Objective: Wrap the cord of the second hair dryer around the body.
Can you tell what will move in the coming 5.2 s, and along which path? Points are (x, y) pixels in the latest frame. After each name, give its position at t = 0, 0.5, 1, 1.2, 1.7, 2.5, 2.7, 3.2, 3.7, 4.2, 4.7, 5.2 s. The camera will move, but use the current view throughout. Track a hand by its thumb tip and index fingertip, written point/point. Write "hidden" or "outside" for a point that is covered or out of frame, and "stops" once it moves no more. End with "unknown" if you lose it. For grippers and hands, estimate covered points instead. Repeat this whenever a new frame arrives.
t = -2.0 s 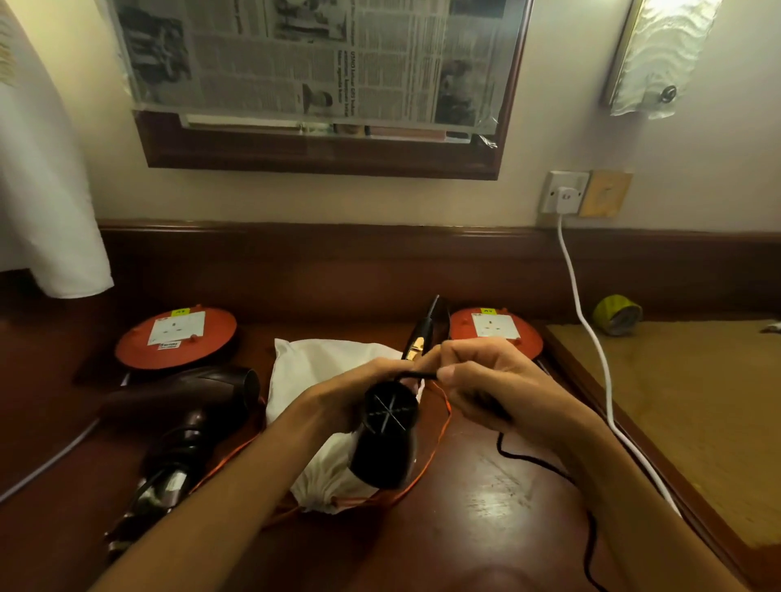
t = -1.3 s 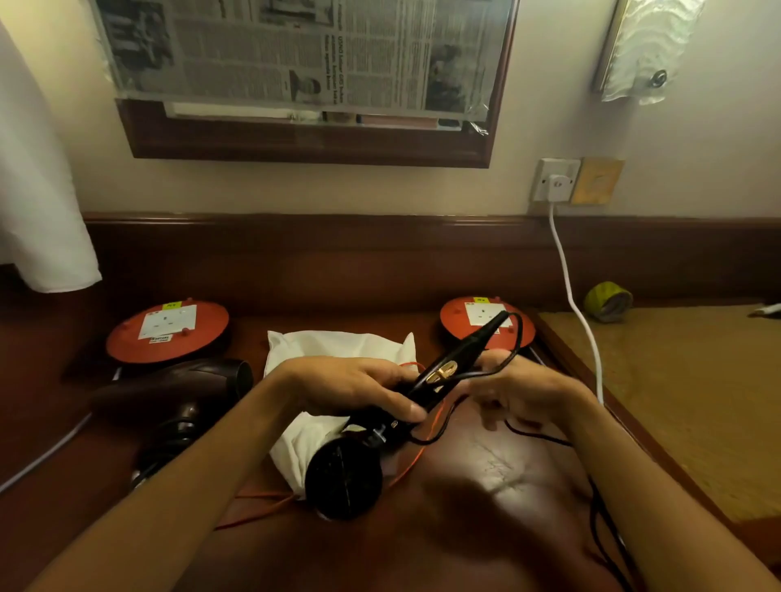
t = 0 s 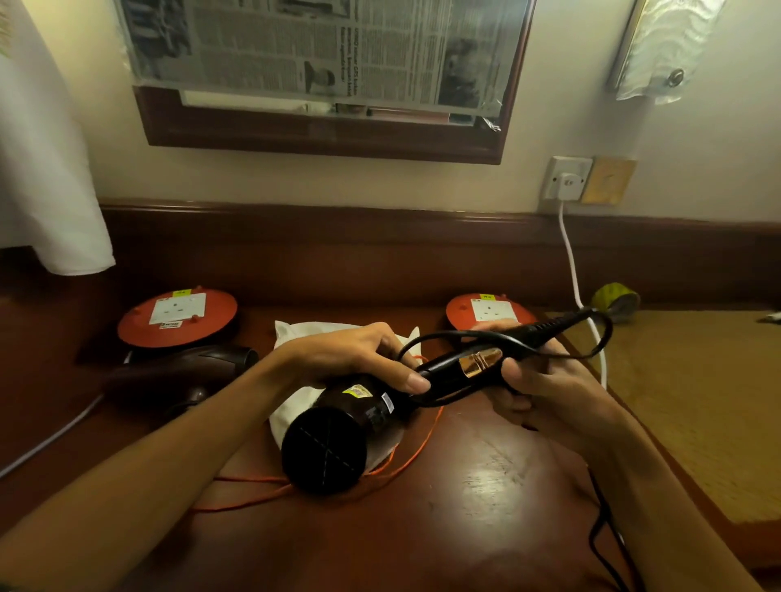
black hair dryer with cord: (388, 397) (377, 479) (397, 397) (384, 415) (376, 393) (351, 451) (357, 413) (350, 418) (346, 407) (338, 386) (338, 411) (339, 397)
left hand: (421, 386)/(416, 402) (426, 484)/(390, 448) (428, 378)/(415, 379) (431, 406)/(426, 405) (428, 377)/(395, 373) (395, 452)/(377, 442) (400, 425)/(367, 404) (397, 406)/(389, 402) (386, 402)/(363, 388) (378, 369)/(355, 364) (379, 397)/(361, 389) (381, 378)/(361, 374)
right hand: (503, 373)/(469, 348) (454, 416)/(471, 421) (431, 427)/(422, 488) (433, 460)/(464, 478) (453, 375)/(463, 406) (422, 405)/(442, 422) (432, 377)/(432, 393) (402, 452)/(414, 469) (415, 364)/(414, 376) (414, 360)/(418, 376) (456, 311)/(450, 329) (407, 389)/(407, 403)

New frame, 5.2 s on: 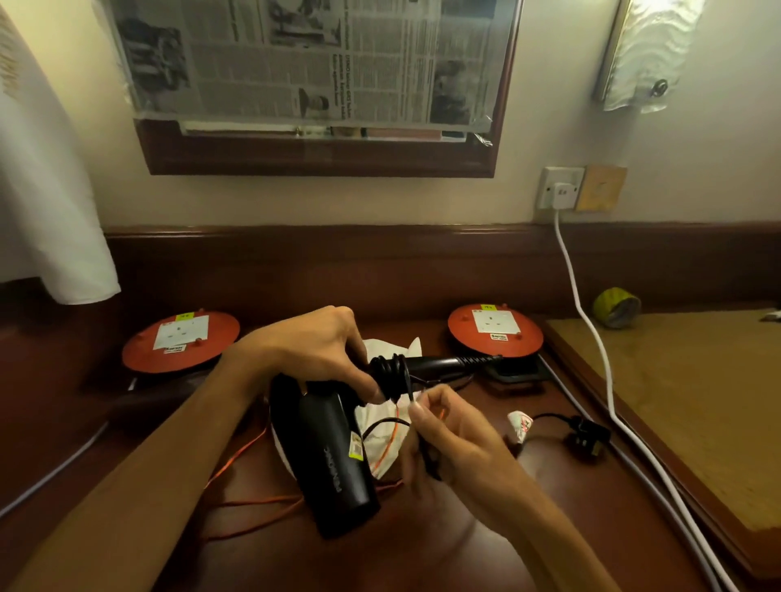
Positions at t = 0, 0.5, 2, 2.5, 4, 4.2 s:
black hair dryer with cord: (344, 417) (351, 504) (334, 486) (300, 406) (283, 408) (302, 403)
left hand: (385, 396)/(366, 393) (405, 494)/(389, 480) (378, 474)/(349, 440) (348, 384)/(322, 381) (337, 387)/(309, 356) (352, 379)/(329, 353)
right hand: (412, 407)/(412, 420) (411, 418)/(447, 436) (413, 424)/(412, 429) (380, 420)/(391, 456) (388, 418)/(392, 438) (357, 416)/(358, 436)

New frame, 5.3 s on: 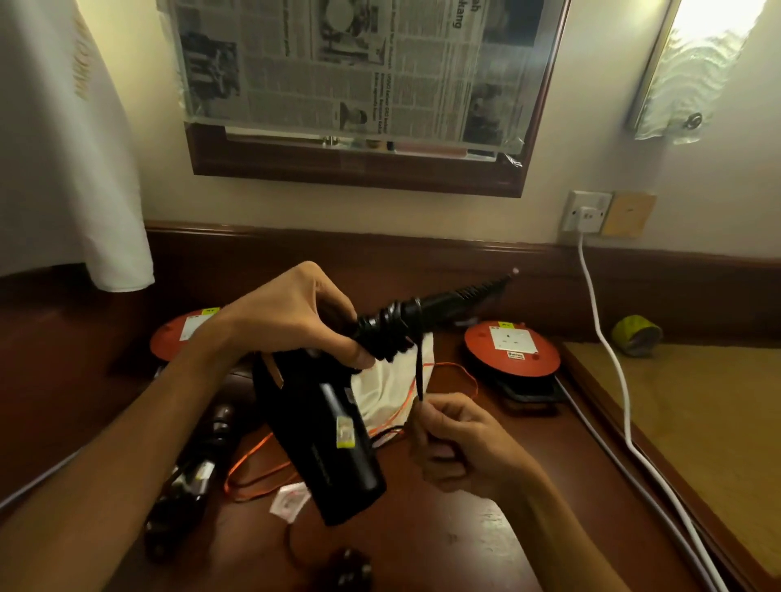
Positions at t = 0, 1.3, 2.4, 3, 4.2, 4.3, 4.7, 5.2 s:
black hair dryer with cord: (332, 388) (281, 431) (326, 397) (361, 454) (346, 489) (347, 491) (353, 504) (353, 491)
left hand: (368, 359)/(366, 344) (342, 406)/(312, 379) (367, 375)/(325, 364) (386, 456)/(389, 438) (430, 498)/(445, 404) (433, 502)/(452, 412) (446, 504)/(448, 464) (434, 460)/(438, 425)
right hand: (411, 410)/(423, 443) (384, 448)/(394, 468) (399, 357)/(417, 346) (458, 450)/(440, 447) (427, 481)/(420, 427) (438, 483)/(431, 429) (456, 453)/(451, 448) (453, 464)/(459, 450)

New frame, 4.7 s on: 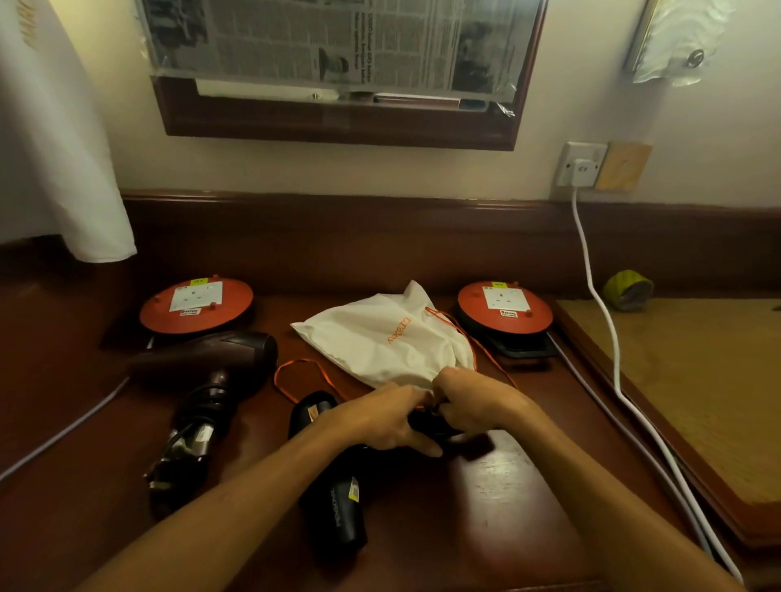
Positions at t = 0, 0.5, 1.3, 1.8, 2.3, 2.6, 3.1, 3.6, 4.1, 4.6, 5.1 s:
black hair dryer with cord: (351, 458) (352, 445) (366, 432) (363, 430) (359, 424) (364, 422) (367, 426) (362, 432) (375, 427) (378, 430) (385, 427)
left hand: (442, 453)/(443, 417) (429, 413)/(432, 381) (439, 380)/(433, 364) (435, 373)/(431, 361) (427, 362)/(433, 352) (423, 340)/(437, 342) (421, 340)/(431, 352) (427, 336)/(440, 369) (435, 324)/(443, 360) (443, 341)/(459, 369) (430, 315)/(463, 355)
right hand: (450, 407)/(446, 402) (448, 416)/(453, 403) (496, 381)/(488, 365) (467, 385)/(474, 377) (462, 399)/(476, 379) (465, 391)/(470, 379) (482, 382)/(479, 368) (476, 380)/(486, 359) (490, 352)/(485, 345) (492, 389)/(495, 345) (486, 358)/(488, 345)

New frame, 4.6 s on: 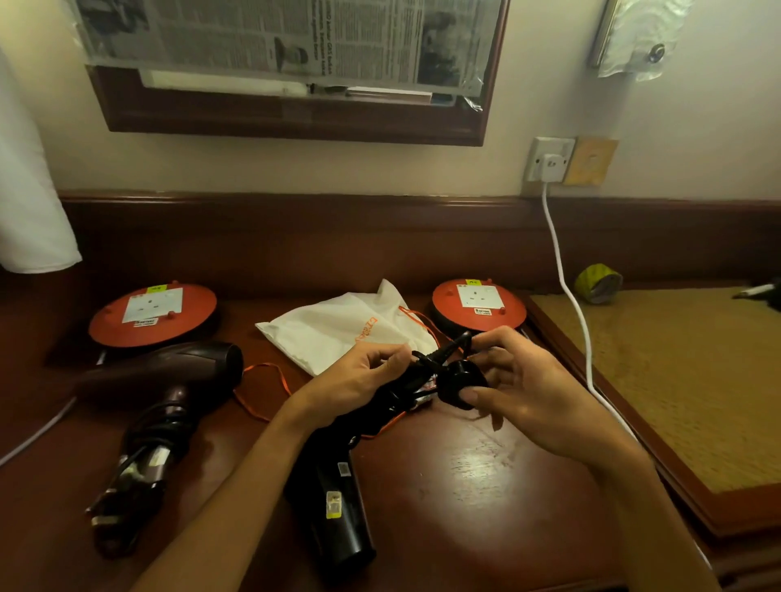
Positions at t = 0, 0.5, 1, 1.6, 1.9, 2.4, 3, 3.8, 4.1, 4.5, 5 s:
black hair dryer with cord: (344, 446) (351, 444) (355, 443) (367, 449) (369, 462) (356, 465) (330, 491) (348, 453) stops
left hand: (411, 348)/(429, 376) (397, 322)/(434, 361) (402, 323)/(431, 358) (414, 328)/(441, 344) (429, 345)/(437, 352) (422, 348)/(436, 373) (421, 364)/(426, 409) (432, 337)/(444, 381) (450, 391)/(451, 332) (451, 390)/(452, 354) (454, 403)/(454, 392)
right hand: (463, 395)/(465, 349) (455, 365)/(456, 352) (453, 358)/(423, 327) (480, 334)/(448, 337) (480, 333)/(450, 346) (458, 373)/(456, 336) (440, 389)/(433, 311) (441, 361)/(446, 327) (437, 363)/(443, 356) (486, 408)/(454, 356) (476, 405)/(465, 381)

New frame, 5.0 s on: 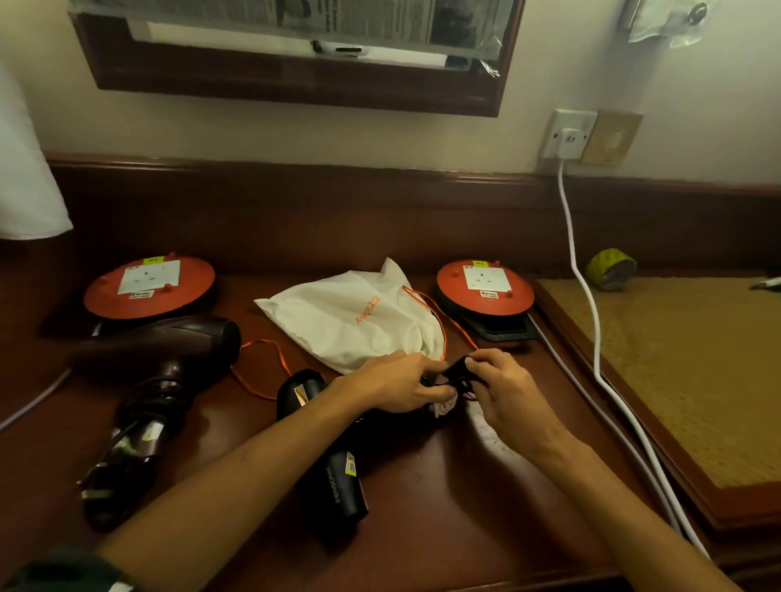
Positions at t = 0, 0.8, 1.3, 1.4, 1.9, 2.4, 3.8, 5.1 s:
black hair dryer with cord: (348, 433) (347, 438) (346, 437) (347, 437) (344, 429) (339, 425) (352, 425) (537, 380)
left hand: (455, 387)/(455, 376) (459, 387)/(463, 381) (461, 388)/(461, 384) (460, 391)/(460, 386) (454, 386)/(453, 375) (452, 375)/(449, 384) (458, 401)/(447, 383) (433, 368)/(424, 351)
right hand: (478, 390)/(467, 365) (475, 381)/(461, 368) (468, 366)/(466, 386) (468, 367)/(466, 391) (458, 407)/(463, 381) (481, 395)/(467, 371) (488, 405)/(494, 388) (534, 423)/(552, 410)

